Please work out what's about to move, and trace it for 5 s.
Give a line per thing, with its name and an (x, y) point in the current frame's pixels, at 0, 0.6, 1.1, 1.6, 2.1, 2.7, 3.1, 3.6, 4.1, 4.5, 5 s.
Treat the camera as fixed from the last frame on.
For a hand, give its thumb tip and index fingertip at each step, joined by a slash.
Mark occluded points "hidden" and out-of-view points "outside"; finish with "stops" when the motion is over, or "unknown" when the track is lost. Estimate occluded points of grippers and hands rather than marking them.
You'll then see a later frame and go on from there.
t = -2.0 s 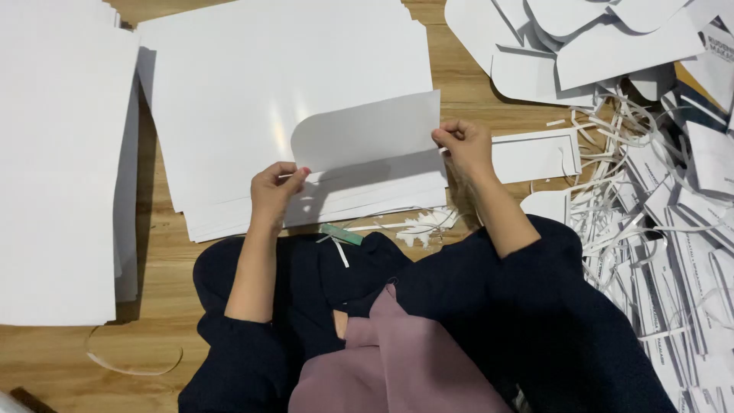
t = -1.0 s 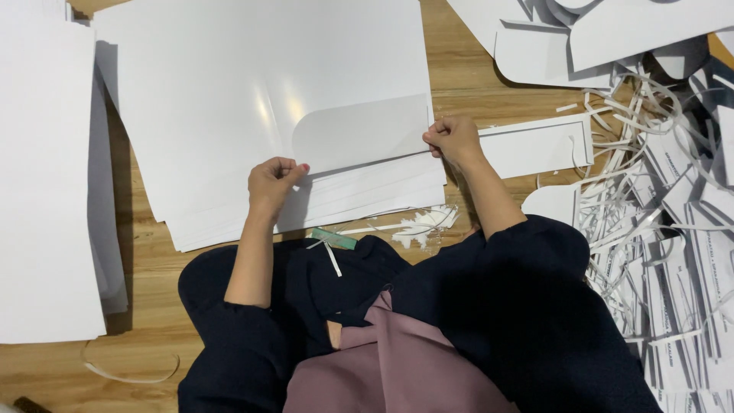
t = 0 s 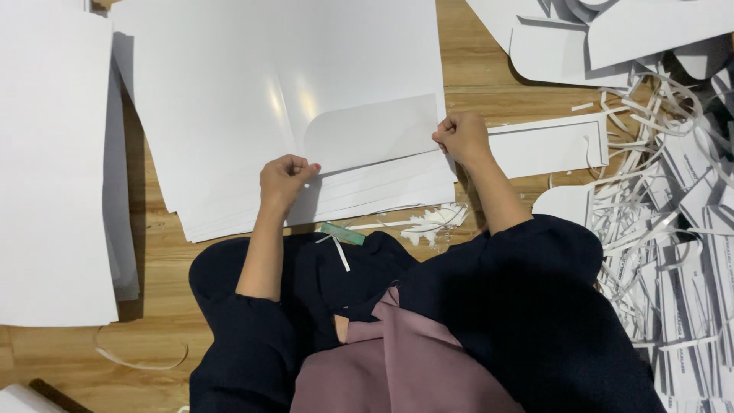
small green block tool: (343, 234) (343, 234) (343, 234) (343, 234) (343, 234) (343, 234) (338, 236) (332, 238) (345, 181) (422, 154) (331, 178)
left hand: (315, 169)/(309, 170) (315, 168)/(310, 171) (315, 170)/(310, 171) (316, 169)/(308, 170) (409, 142)/(400, 110) (329, 162)/(308, 132) (323, 166)/(313, 133) (326, 179)/(337, 152) (321, 170)/(311, 136) (319, 170)/(305, 134) (310, 170)/(308, 138)
right hand: (437, 135)/(438, 133) (438, 134)/(439, 132) (438, 135)/(439, 133) (436, 133)/(439, 131) (393, 144)/(404, 108) (388, 152)/(411, 106) (315, 229)/(321, 198) (346, 239)/(347, 227) (359, 180)/(365, 166) (431, 158)/(441, 150) (353, 178)/(357, 173)

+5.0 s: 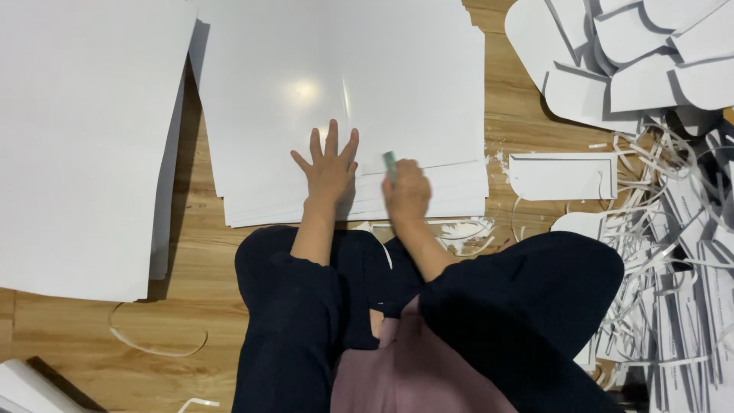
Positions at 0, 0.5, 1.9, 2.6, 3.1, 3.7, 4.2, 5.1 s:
white paper pocket with rounded corner: (417, 140) (417, 140) (413, 144) (490, 135) (444, 157) (496, 146) hidden hidden
glossy printed folder sheet: (341, 83) (341, 83) (338, 85) (409, 83) (378, 92) (418, 96) (349, 83) (368, 92)
small green block tool: (391, 168) (450, 164) (509, 193) stops
left hand: (354, 164)/(355, 134) (400, 157)/(394, 119) (227, 174)/(199, 167) (273, 163)/(274, 159) (262, 175)/(238, 158) (303, 177)/(279, 162) (310, 180)/(306, 173) (315, 172)/(311, 164)
right hand: (390, 177)/(396, 172) (448, 173)/(454, 159) (455, 159)/(471, 155) (556, 137)/(577, 117) (490, 164)/(505, 158) (531, 152)/(551, 144) (331, 201)/(319, 187) (390, 142)/(403, 102)

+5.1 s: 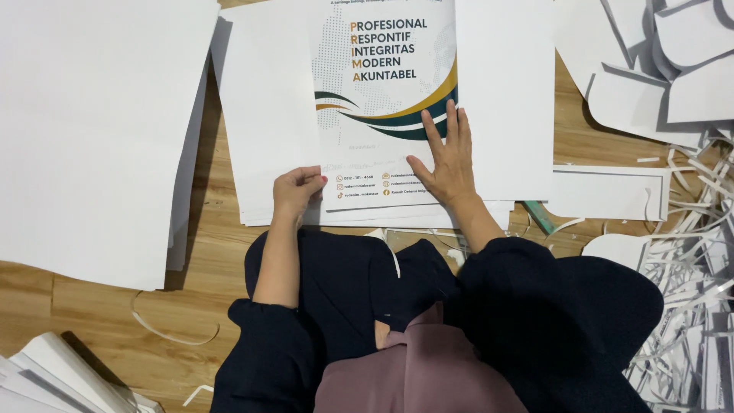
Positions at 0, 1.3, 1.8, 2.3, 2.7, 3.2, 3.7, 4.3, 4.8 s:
white paper pocket with rounded corner: (606, 193) (606, 193) (606, 193) (606, 193) (606, 193) (606, 193) (606, 193) (616, 191) (620, 193)
glossy printed folder sheet: (387, 98) (379, 92) (373, 89) (379, 97) (383, 102) (383, 109) outside outside outside
glossy printed folder sheet: (502, 98) (502, 98) (502, 98) (502, 98) (502, 98) (502, 98) (502, 98) (339, 94) (347, 97)
left hand: (326, 179)/(322, 171) (351, 176)/(326, 124) (389, 192)/(401, 140) (375, 194)/(403, 140) (390, 192)/(402, 141) (392, 199)/(382, 159) (411, 211)/(402, 171) (327, 187)/(299, 154) (411, 234)/(383, 172)
right hand: (406, 153)/(423, 110) (397, 154)/(416, 113) (449, 149)/(504, 115) (445, 6)/outside (449, 115)/(490, 62) (424, 197)/(442, 191) outside (553, 175)/(549, 156) (684, 168)/(685, 151)

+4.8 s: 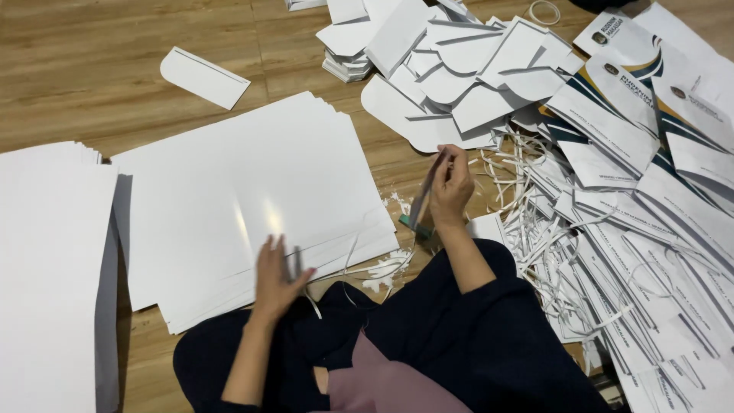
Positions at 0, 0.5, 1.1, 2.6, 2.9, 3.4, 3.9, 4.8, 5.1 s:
white paper pocket with rounded corner: (428, 187) (302, 252) (315, 243) (295, 249) (292, 251) (300, 250) (290, 243) (287, 212) (307, 212)
thin white tape backing strip: hidden hidden hidden hidden hidden hidden (354, 293) (370, 305) (370, 305)
left hand: (316, 271)/(281, 236) (290, 276)/(297, 283) (311, 279)/(311, 279) (311, 283)/(311, 279) (309, 283)/(310, 280) (312, 283)/(312, 280) (295, 281)/(298, 278) (249, 249)/(235, 249) (233, 252)/(250, 250)
right hand: (445, 159)/(441, 151) (335, 273)/(342, 267) (327, 295)/(325, 290) (324, 298)/(322, 294) (321, 310)/(317, 306) (321, 299)/(323, 295) (375, 235)/(376, 236) (349, 213)/(348, 206) (360, 211)/(361, 204)

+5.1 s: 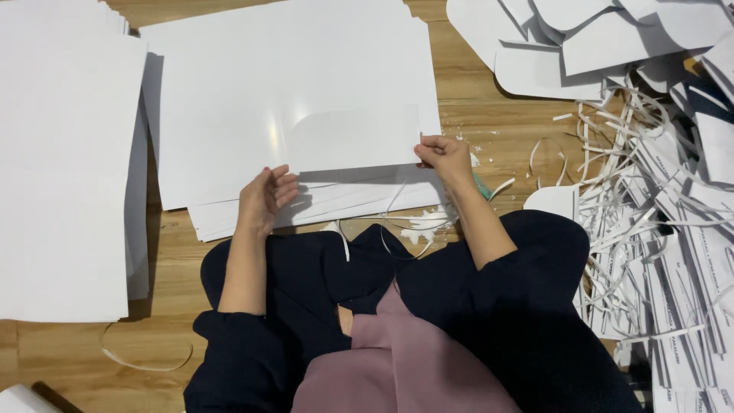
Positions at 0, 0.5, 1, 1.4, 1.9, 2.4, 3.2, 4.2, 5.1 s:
white paper pocket with rounded corner: (356, 138) (353, 151) (357, 148) (357, 153) (358, 155) (357, 155) (359, 156) stops
left hand: (268, 167)/(287, 169) (303, 184)/(295, 184) (304, 173)/(299, 175) (306, 178)/(298, 179) (307, 179)/(301, 179) (307, 178)/(301, 179) (307, 181)/(301, 180) (309, 180)/(300, 178) (381, 165)/(375, 137)
right hand: (416, 149)/(419, 141) (413, 156)/(415, 149) (417, 155)/(422, 150) (417, 158)/(420, 154) (419, 162)/(419, 158) (418, 162)/(419, 158) (418, 163)/(421, 158) (417, 163)/(420, 158) (404, 141)/(419, 143)

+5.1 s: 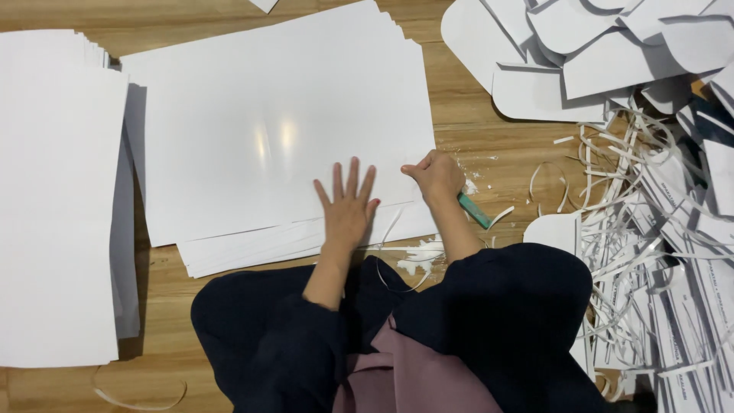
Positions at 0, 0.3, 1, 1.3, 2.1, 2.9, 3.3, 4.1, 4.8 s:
white paper pocket with rounded corner: (360, 187) (354, 180) (354, 180) (354, 180) (354, 180) (419, 163) hidden hidden hidden
glossy printed folder sheet: (271, 124) (271, 124) (271, 124) (271, 124) (275, 124) (334, 126) (339, 109) (333, 132) (333, 133)
small green block tool: (474, 210) (474, 210) (368, 209) (408, 159) hidden (513, 235) stops
left hand: (380, 198)/(374, 168) (316, 213)/(297, 186) (328, 216)/(329, 186) (332, 216)/(331, 189) (198, 224)/(151, 219) (234, 221)/(208, 202) (282, 207)/(276, 197) (284, 221)/(284, 217) (281, 220)/(280, 216)
right hand: (404, 171)/(419, 173) (429, 181)/(447, 179) (377, 215)/(378, 205) (410, 168)/(416, 159) (483, 204)/(506, 197) (466, 173)/(489, 172) (301, 234)/(291, 209) (349, 191)/(365, 150) (346, 191)/(360, 152)

